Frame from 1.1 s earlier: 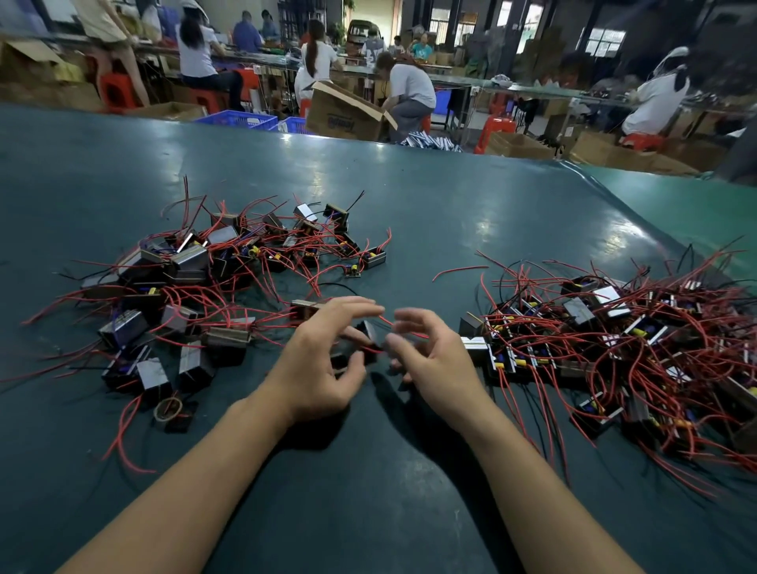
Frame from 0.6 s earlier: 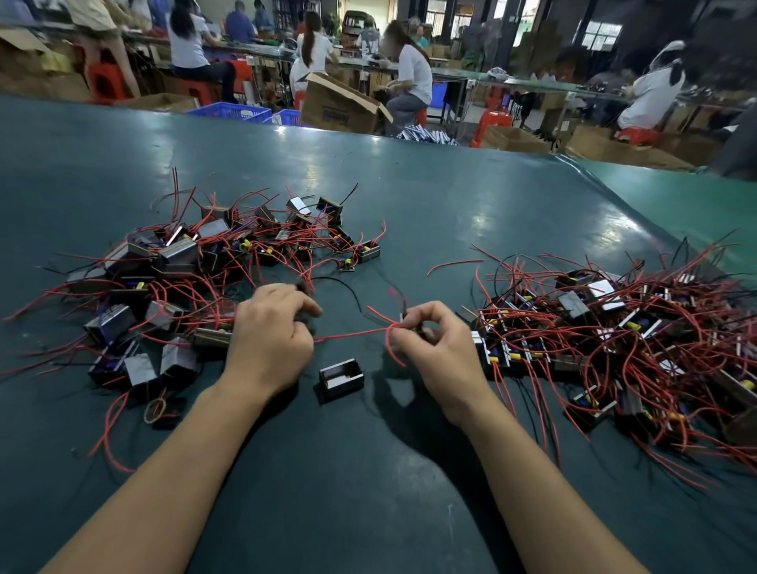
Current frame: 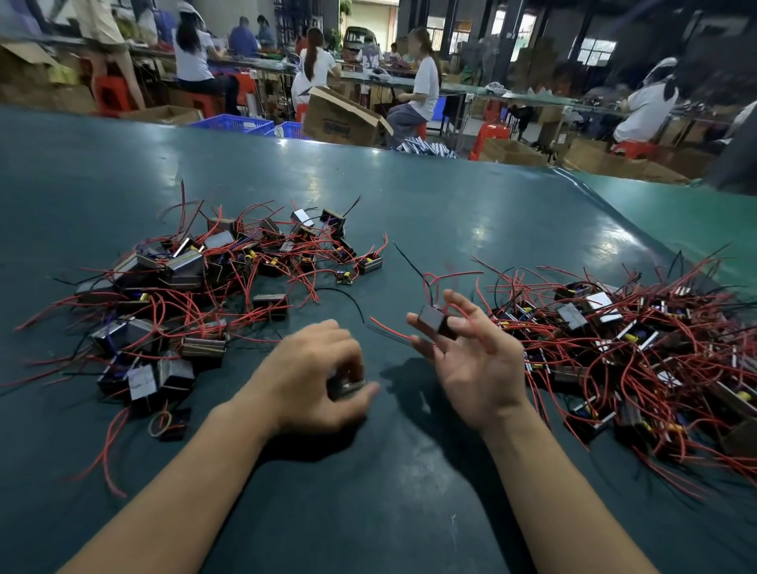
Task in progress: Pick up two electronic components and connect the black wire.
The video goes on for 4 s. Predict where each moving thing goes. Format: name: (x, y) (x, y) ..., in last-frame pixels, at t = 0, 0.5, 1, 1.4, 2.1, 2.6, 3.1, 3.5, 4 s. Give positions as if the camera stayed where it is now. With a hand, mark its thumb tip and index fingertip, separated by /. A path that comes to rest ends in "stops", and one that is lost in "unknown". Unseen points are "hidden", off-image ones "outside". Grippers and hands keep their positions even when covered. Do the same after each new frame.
black module with red and black wires: (435, 322) (423, 340) (412, 348) (408, 347) (436, 370) (425, 400) (423, 400) (421, 401) (418, 395)
open black component casing: (345, 387) (365, 353) (356, 342) (358, 341) (354, 348) stops
black box component with red wires: (270, 307) (270, 307) (270, 307) (270, 307) hidden hidden (273, 262) (257, 275) (314, 325)
left hand: (373, 376)/(355, 367) (368, 369)/(377, 342) (347, 350)/(354, 320) (364, 361)/(366, 331) (302, 310)/(302, 304) (289, 307)/(270, 279) (283, 273)/(280, 255) (252, 290)/(251, 261) (333, 332)/(314, 298)
right hand: (445, 325)/(438, 296) (421, 321)/(427, 311) (424, 322)/(441, 299) (425, 320)/(429, 305) (445, 316)/(448, 298) (424, 345)/(421, 321) (421, 345)/(420, 323) (418, 344)/(417, 326) (417, 345)/(413, 327)

